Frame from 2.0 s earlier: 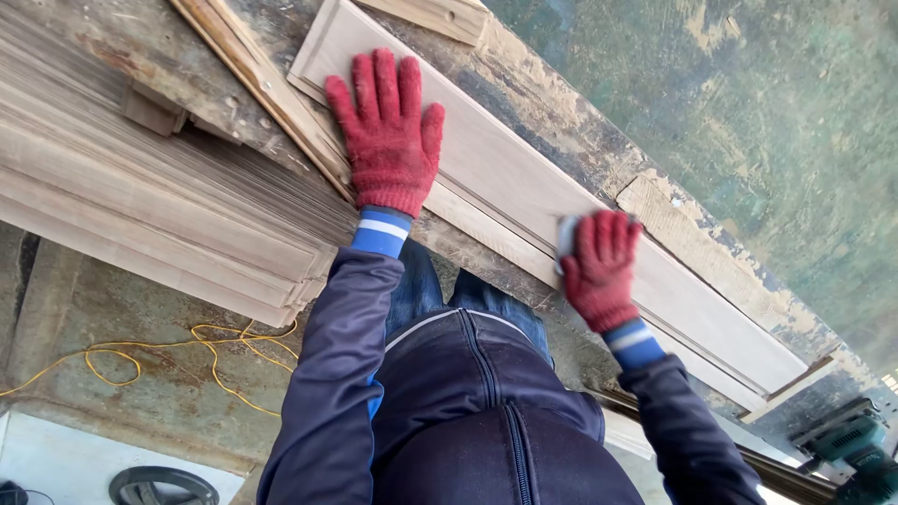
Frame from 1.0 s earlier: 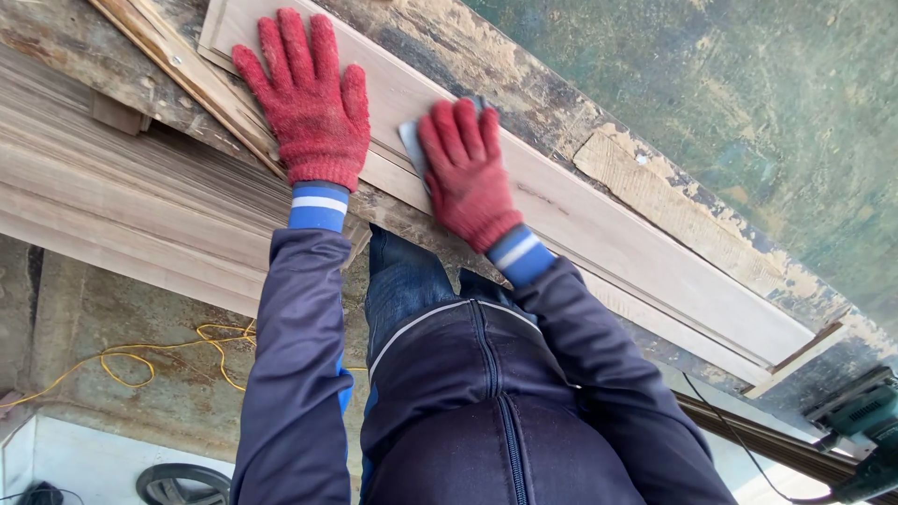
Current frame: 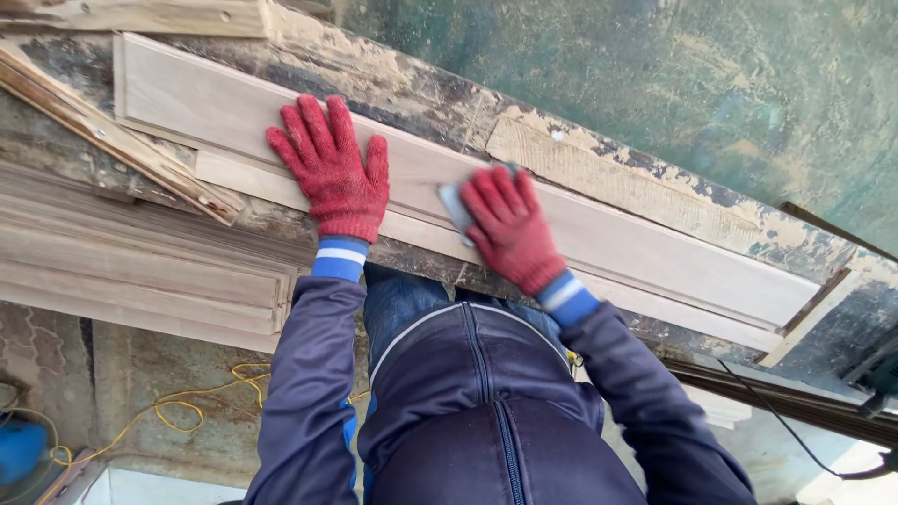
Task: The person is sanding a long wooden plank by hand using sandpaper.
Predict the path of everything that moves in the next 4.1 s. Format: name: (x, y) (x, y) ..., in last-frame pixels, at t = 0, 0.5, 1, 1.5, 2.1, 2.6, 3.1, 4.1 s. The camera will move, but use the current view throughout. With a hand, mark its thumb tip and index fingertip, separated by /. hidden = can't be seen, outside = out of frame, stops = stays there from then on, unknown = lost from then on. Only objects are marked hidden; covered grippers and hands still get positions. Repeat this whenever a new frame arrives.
grey sandpaper piece: (473, 203) (378, 157) (189, 93) (484, 220) (609, 249) (540, 226) (568, 231) (632, 236)
left hand: (381, 137)/(334, 96) (288, 161)/(249, 131) (227, 171)/(218, 154) (258, 160)/(244, 142) (427, 154)/(381, 127) (419, 154)/(382, 128) (409, 152)/(378, 123) (382, 153)/(361, 125)
right hand: (468, 232)/(465, 182) (365, 185)/(364, 129) (201, 120)/(160, 57) (468, 238)/(475, 194) (598, 264)/(605, 229) (533, 249)/(535, 206) (561, 257)/(565, 216) (620, 265)/(635, 223)

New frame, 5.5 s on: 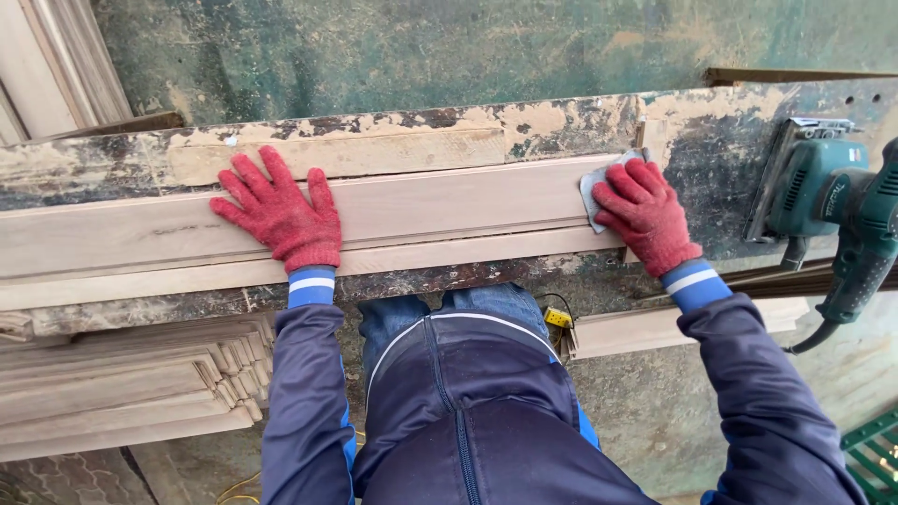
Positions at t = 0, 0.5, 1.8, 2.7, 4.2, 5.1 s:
grey sandpaper piece: (606, 192) (521, 215) (604, 219) (231, 251) (341, 250) (626, 275)
left hand: (323, 171)/(267, 148) (326, 186)/(277, 156) (362, 226)/(285, 165) (225, 321)/(215, 317) (249, 373)/(242, 365) (197, 259)/(104, 211)
right hand: (587, 216)/(594, 189) (508, 237)/(514, 194) (585, 242)/(598, 202) (239, 275)/(214, 249) (331, 270)/(330, 239) (648, 276)/(686, 268)

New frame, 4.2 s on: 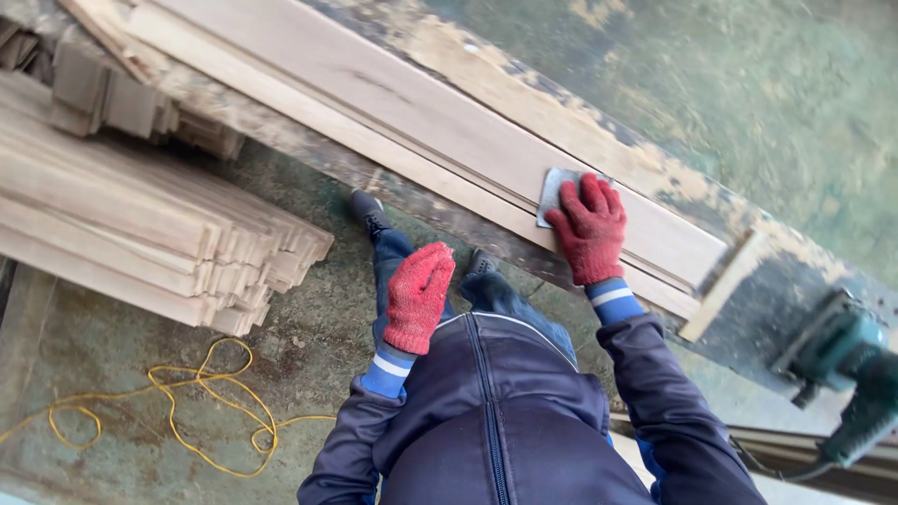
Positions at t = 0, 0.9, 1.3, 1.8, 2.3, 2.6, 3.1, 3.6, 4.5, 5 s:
long pale wooden plank: (414, 109) (414, 109) (414, 109) (414, 109) (414, 109) (414, 109) (489, 132) (465, 107) (623, 97) (829, 165)
grey sandpaper piece: (565, 199) (752, 325) (653, 304) (638, 315) (661, 230) (634, 261) (555, 239) (548, 214) outside outside
left hand: (454, 262)/(451, 252) (429, 150)/(406, 66) (415, 72)/(405, 7) (494, 118)/(504, 37) (460, 112)/(453, 26) (223, 2)/outside outside outside (325, 168)/(322, 155) (428, 222)/(420, 204)
right hand: (541, 214)/(561, 187) (769, 332)/(817, 330) (662, 312)/(705, 319) (652, 321)/(682, 322) (686, 235)/(711, 222) (659, 263)/(665, 247) (580, 245)/(594, 224) (563, 224)/(564, 211) outside outside

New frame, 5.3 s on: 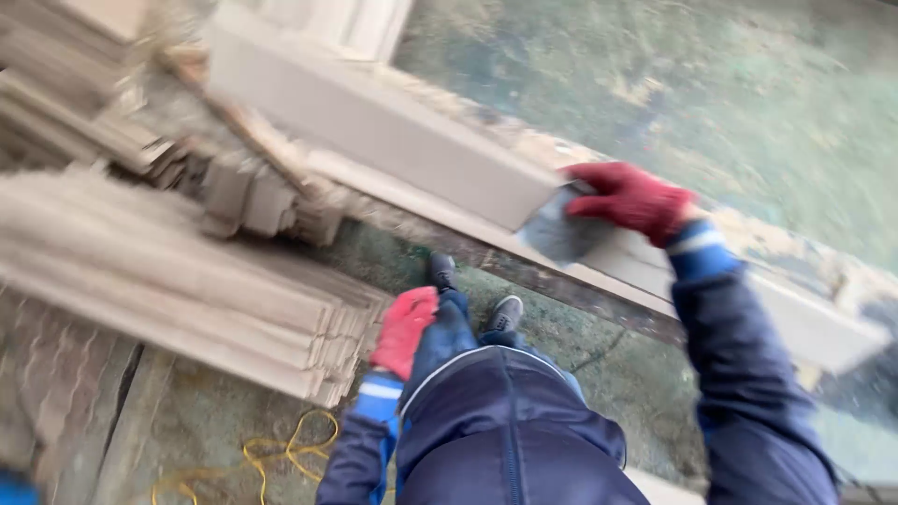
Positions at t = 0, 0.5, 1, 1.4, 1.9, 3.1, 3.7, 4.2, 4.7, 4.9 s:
long pale wooden plank: (526, 194) (518, 267) (590, 271) (574, 271) (573, 272) (571, 271) (579, 270) (569, 282) (562, 288) (560, 278)
grey sandpaper piece: (564, 224) (545, 268) (602, 253) (534, 273) (456, 254) (376, 244) (442, 251) (490, 250) (383, 251) (360, 242)
left hand: (424, 312)/(424, 296) (382, 302)/(375, 255) (393, 254)/(398, 272) (336, 207)/(292, 183) (374, 182)/(359, 144) (366, 176)/(352, 142) (366, 177)/(354, 144) (377, 204)/(374, 159) (354, 232)/(355, 198) (351, 217)/(355, 191)
right hand: (568, 215)/(562, 191) (546, 255)/(520, 239) (619, 239)/(603, 223) (546, 267)/(532, 244) (451, 265)/(451, 225) (350, 251)/(362, 215) (436, 261)/(442, 219) (481, 259)/(492, 225) (364, 262)/(371, 223) (347, 254)/(359, 213)

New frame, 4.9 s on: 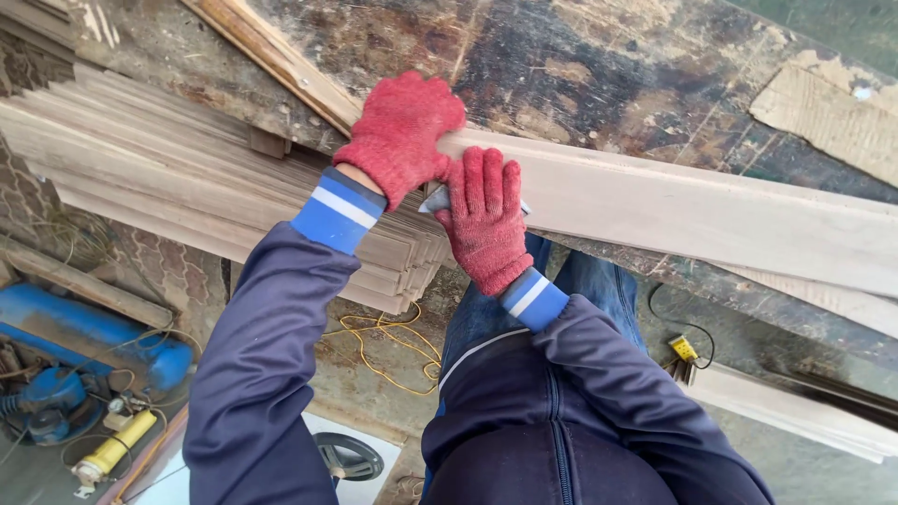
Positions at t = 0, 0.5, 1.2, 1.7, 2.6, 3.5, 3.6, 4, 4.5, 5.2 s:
long pale wooden plank: (688, 213) (722, 226) (768, 223) (819, 236) (771, 236) (786, 255) (787, 257) (692, 255) (670, 263) (642, 261)
grey sandpaper piece: (456, 202) (610, 233) (756, 254) (729, 255) outside (684, 248) (666, 250) (563, 259) (574, 273) (468, 201)
left hand: (442, 162)/(450, 122) (452, 172)/(444, 136) (452, 166)/(453, 114) (623, 148)/(610, 100) (599, 143)/(604, 95) (545, 156)/(501, 145) (466, 191)/(402, 209) (384, 197)/(387, 210) (384, 196)/(390, 207) (377, 197)/(383, 210)
right hand: (437, 214)/(455, 159) (591, 244)/(629, 193) (723, 262)/(778, 216) (703, 262)/(727, 213) outside (669, 266)/(673, 207) (649, 268)/(651, 211) (549, 270)/(543, 222) (561, 285)/(559, 231) (455, 210)/(454, 154)

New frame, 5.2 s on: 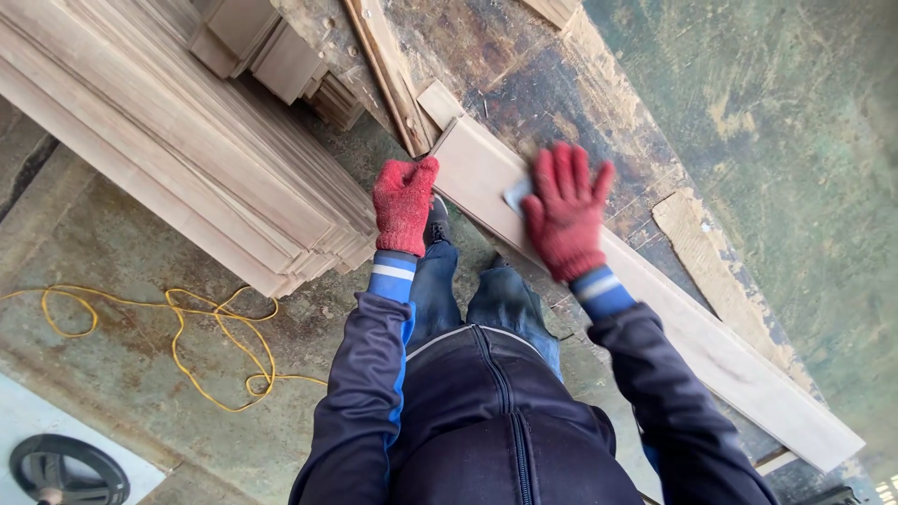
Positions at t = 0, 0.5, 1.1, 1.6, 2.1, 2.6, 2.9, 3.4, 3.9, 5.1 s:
grey sandpaper piece: (530, 192) (490, 169) (450, 198) (426, 187) (433, 174) (450, 157) (457, 138) (495, 211) (462, 158) (559, 244)
left hand: (432, 158)/(422, 174) (434, 157)/(424, 171) (422, 162)/(423, 168) (416, 164)/(420, 165) (424, 172)/(422, 171) (430, 174)/(427, 169) (433, 176)/(430, 172) (434, 171)/(430, 167) (426, 175)/(427, 167) (437, 173)/(425, 197)
right hand: (517, 194)/(537, 151) (480, 171)/(496, 126) (436, 204)/(434, 164) (413, 195)/(410, 155) (419, 181)/(419, 155) (444, 166)/(456, 128) (450, 154)/(466, 110) (480, 221)/(486, 194) (429, 176)/(430, 148) (537, 249)/(557, 218)

